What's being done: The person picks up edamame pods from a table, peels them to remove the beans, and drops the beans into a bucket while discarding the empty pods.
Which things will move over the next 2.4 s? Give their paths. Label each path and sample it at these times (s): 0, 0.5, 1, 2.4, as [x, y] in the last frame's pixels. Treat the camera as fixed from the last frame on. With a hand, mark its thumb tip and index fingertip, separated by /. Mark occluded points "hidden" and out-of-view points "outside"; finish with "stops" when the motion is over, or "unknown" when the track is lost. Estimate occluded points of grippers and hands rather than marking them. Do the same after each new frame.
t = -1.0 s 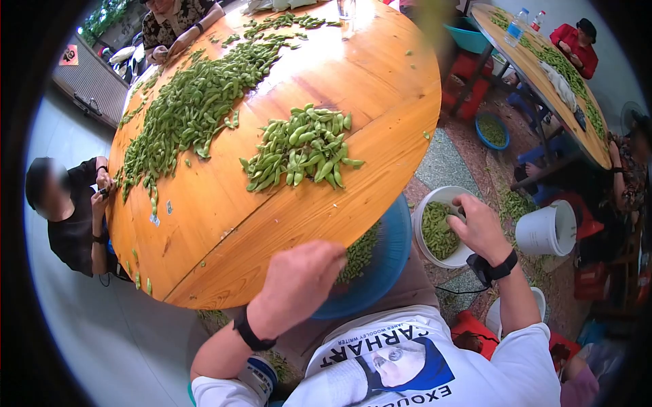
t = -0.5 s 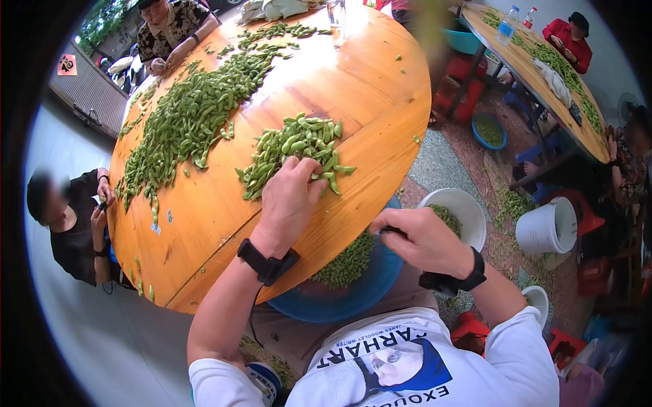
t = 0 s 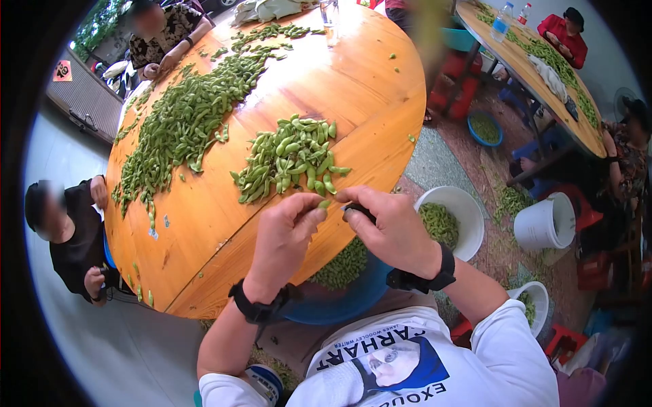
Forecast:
green edamame pod: [324, 205] [332, 223] [339, 230] [342, 238]
left hand: [323, 213]/[322, 208] [332, 232]/[325, 226] [341, 240]/[335, 227] [336, 229]/[342, 237]
right hand: [353, 212]/[347, 200] [349, 225]/[345, 217] [349, 230]/[341, 229] [352, 235]/[350, 228]

